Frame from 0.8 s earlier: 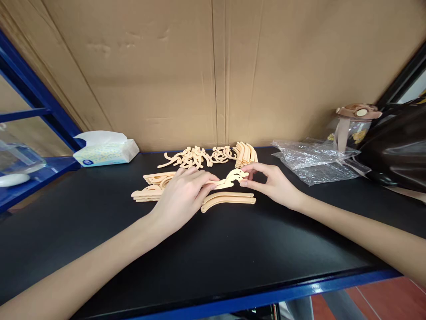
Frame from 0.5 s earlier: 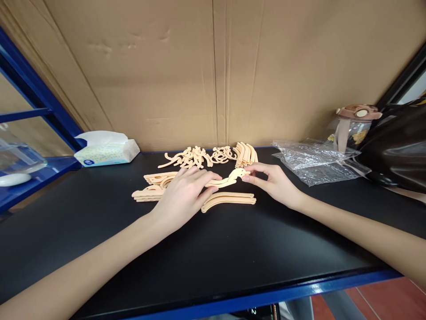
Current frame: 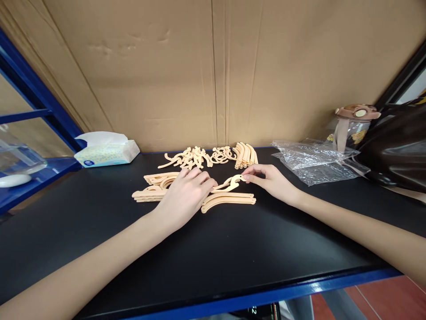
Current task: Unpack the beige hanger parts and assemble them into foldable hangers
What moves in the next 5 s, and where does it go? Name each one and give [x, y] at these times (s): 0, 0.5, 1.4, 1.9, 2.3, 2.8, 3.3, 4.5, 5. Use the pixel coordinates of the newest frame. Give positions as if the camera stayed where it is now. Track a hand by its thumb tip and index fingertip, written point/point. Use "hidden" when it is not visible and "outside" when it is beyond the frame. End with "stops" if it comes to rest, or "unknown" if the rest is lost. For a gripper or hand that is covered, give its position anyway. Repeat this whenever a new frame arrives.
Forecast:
beige hanger hook: hidden hidden hidden hidden hidden hidden [234, 152] [238, 209] [233, 212]
left hand: [211, 187]/[213, 187] [212, 192]/[221, 192] [217, 197]/[223, 193] [221, 199]/[223, 195] [222, 185]/[223, 185] [233, 155]/[232, 157] [232, 154]/[230, 156] [217, 204]/[223, 210] [214, 201]/[221, 208]
right hand: [243, 177]/[243, 179] [240, 182]/[241, 183] [241, 183]/[238, 185] [240, 185]/[236, 187] [241, 185]/[237, 186] [243, 185]/[239, 186] [243, 185]/[239, 186] [241, 191]/[232, 181] [240, 193]/[227, 185]

